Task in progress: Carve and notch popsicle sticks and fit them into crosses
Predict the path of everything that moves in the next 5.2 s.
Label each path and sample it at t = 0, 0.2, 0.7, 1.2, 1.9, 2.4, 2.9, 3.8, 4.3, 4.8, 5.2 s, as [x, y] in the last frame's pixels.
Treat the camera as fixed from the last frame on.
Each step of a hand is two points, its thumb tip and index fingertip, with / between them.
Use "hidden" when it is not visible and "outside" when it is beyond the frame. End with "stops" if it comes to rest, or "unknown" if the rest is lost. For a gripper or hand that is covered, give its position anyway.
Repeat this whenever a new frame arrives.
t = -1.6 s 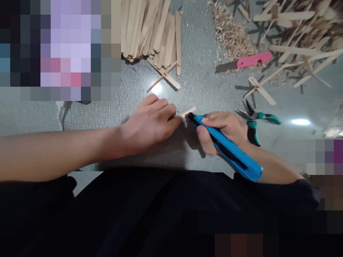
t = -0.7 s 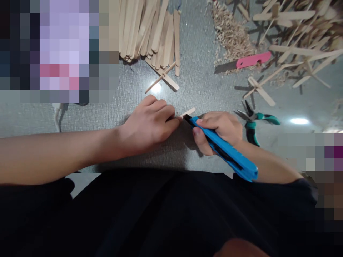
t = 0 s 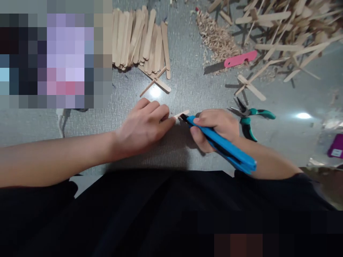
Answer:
blue utility knife: [220, 144] [225, 141] [223, 135] [211, 122] [209, 91] stops
teal-handled needle-nose pliers: [248, 114] [248, 114] [248, 114] [248, 114] [248, 114] [246, 115] [195, 114] [194, 122] [195, 123] [198, 126] [199, 127]
wooden popsicle stick: [178, 116] [178, 115] [176, 112] [171, 130] [176, 122] [167, 119] [156, 97] [165, 104] [166, 106] [170, 111] [171, 111]
left hand: [168, 122]/[167, 122] [166, 119]/[171, 118] [163, 124]/[173, 115] [160, 123]/[163, 125] [172, 124]/[169, 124] [171, 113]/[165, 115] [164, 103]/[159, 109] [168, 106]/[165, 116] [171, 109]/[167, 118] [175, 115]/[166, 122] [177, 119]/[166, 123]
right hand: [191, 128]/[192, 128] [193, 126]/[195, 124] [193, 122]/[196, 117] [188, 112]/[189, 101] [258, 84]/[251, 57] [240, 120]/[246, 107] [186, 121]/[189, 114] [186, 130]/[187, 121] [187, 130]/[188, 122] [188, 134]/[188, 128] [194, 135]/[189, 133]

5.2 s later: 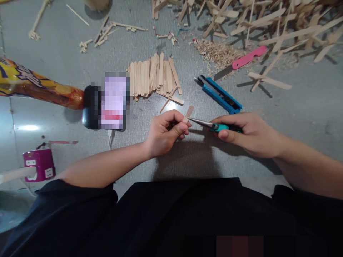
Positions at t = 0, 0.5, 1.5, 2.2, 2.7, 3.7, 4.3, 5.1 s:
teal-handled needle-nose pliers: [217, 127] [220, 122] [216, 121] [217, 118] [218, 121] [221, 130] [224, 115] [217, 119]
wooden popsicle stick: [186, 118] [190, 120] [184, 110] [183, 108] [187, 111] [189, 122] [181, 111] [183, 108]
left hand: [193, 123]/[184, 129] [195, 126]/[184, 131] [191, 113]/[185, 121] [190, 112]/[184, 120] [195, 114]/[187, 121] [197, 134]/[188, 135] [193, 120]/[181, 125] [188, 112]/[184, 119]
right hand: [213, 135]/[209, 135] [214, 132]/[210, 122] [210, 130]/[208, 120] [211, 129]/[210, 118] [212, 130]/[211, 125] [219, 139]/[219, 143] [212, 130]/[215, 115] [211, 127]/[209, 117]

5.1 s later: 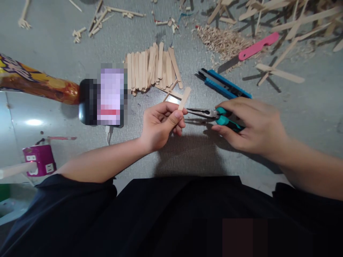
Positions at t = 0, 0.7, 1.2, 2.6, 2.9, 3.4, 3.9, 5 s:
teal-handled needle-nose pliers: [219, 116] [221, 116] [220, 118] [220, 121] [220, 123] [223, 130] [223, 116] [220, 118]
wooden popsicle stick: [182, 104] [186, 107] [187, 110] [189, 113] [189, 115] [189, 120] [187, 111] [188, 110]
left hand: [188, 108]/[184, 115] [193, 111]/[187, 117] [195, 118]/[192, 121] [194, 126]/[187, 137] [194, 127]/[188, 138] [195, 135]/[193, 135] [191, 117]/[188, 129] [198, 120]/[194, 122]
right hand: [212, 124]/[211, 113] [215, 123]/[211, 117] [215, 126]/[206, 118] [214, 129]/[209, 123] [215, 131]/[211, 126] [219, 137]/[219, 142] [213, 127]/[219, 115] [215, 126]/[209, 119]

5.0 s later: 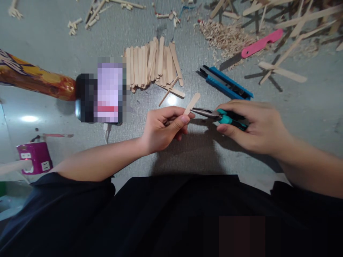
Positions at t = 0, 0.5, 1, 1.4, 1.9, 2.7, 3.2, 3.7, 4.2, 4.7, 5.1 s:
teal-handled needle-nose pliers: [221, 116] [222, 119] [222, 121] [225, 124] [224, 125] [223, 111] [221, 112] [223, 112] [222, 114] [222, 118] [222, 121]
wooden popsicle stick: [189, 108] [191, 109] [191, 111] [191, 115] [191, 115] [185, 102] [187, 103] [184, 102] [189, 106] [190, 109] [190, 110]
left hand: [199, 118]/[194, 121] [200, 123]/[196, 125] [196, 127]/[193, 135] [198, 132]/[196, 132] [200, 132]/[192, 133] [192, 108]/[189, 114] [193, 110]/[188, 113] [192, 108]/[187, 112] [193, 109]/[189, 116] [194, 112]/[191, 121] [197, 119]/[190, 125]
right hand: [215, 125]/[210, 118] [216, 127]/[210, 122] [216, 128]/[212, 125] [218, 133]/[216, 131] [218, 133]/[214, 132] [214, 121]/[214, 111] [213, 123]/[211, 111] [210, 124]/[219, 102] [215, 124]/[211, 114] [214, 127]/[208, 119] [214, 129]/[211, 122]

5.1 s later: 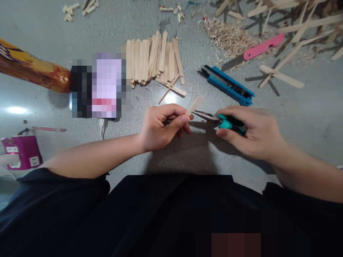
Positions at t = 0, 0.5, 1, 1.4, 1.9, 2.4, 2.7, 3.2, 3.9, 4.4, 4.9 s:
wooden popsicle stick: [191, 109] [191, 112] [193, 112] [192, 109] [183, 100] [191, 109] [192, 111] [192, 112] [193, 114] [195, 117] [194, 119]
left hand: [198, 118]/[190, 124] [198, 117]/[188, 125] [202, 122]/[188, 127] [200, 115]/[189, 122] [187, 106]/[183, 116] [194, 116]/[190, 123] [197, 124]/[190, 125] [200, 125]/[190, 127] [200, 128]/[194, 130] [200, 132]/[196, 136] [198, 130]/[196, 137]
right hand: [213, 129]/[211, 122] [213, 133]/[213, 131] [216, 129]/[211, 120] [216, 128]/[211, 117] [216, 134]/[211, 125] [216, 131]/[210, 120] [216, 131]/[209, 121] [214, 131]/[213, 119] [215, 132]/[208, 121] [214, 134]/[208, 117] [218, 132]/[205, 119]

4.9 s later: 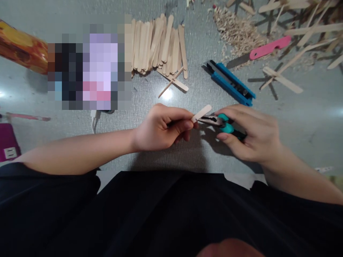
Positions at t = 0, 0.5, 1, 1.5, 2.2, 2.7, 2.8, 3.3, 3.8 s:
teal-handled needle-nose pliers: [222, 123] [222, 123] [222, 125] [221, 129] [225, 117] [226, 124] [227, 121] [217, 121] [225, 113]
wooden popsicle stick: [197, 116] [196, 115] [195, 112] [194, 109] [195, 111] [197, 120] [198, 120] [189, 112] [185, 100]
left hand: [200, 128]/[197, 136] [193, 124]/[192, 131] [191, 119]/[190, 131] [198, 115]/[190, 126] [206, 120]/[191, 126] [209, 130]/[192, 133] [209, 130]/[191, 133] [202, 122]/[190, 129] [200, 102]/[183, 115]
right hand: [218, 132]/[208, 117] [214, 134]/[211, 120] [213, 134]/[213, 125] [218, 134]/[211, 137] [214, 131]/[217, 117] [220, 137]/[214, 123] [220, 134]/[214, 122] [209, 131]/[205, 119] [211, 125]/[217, 110]

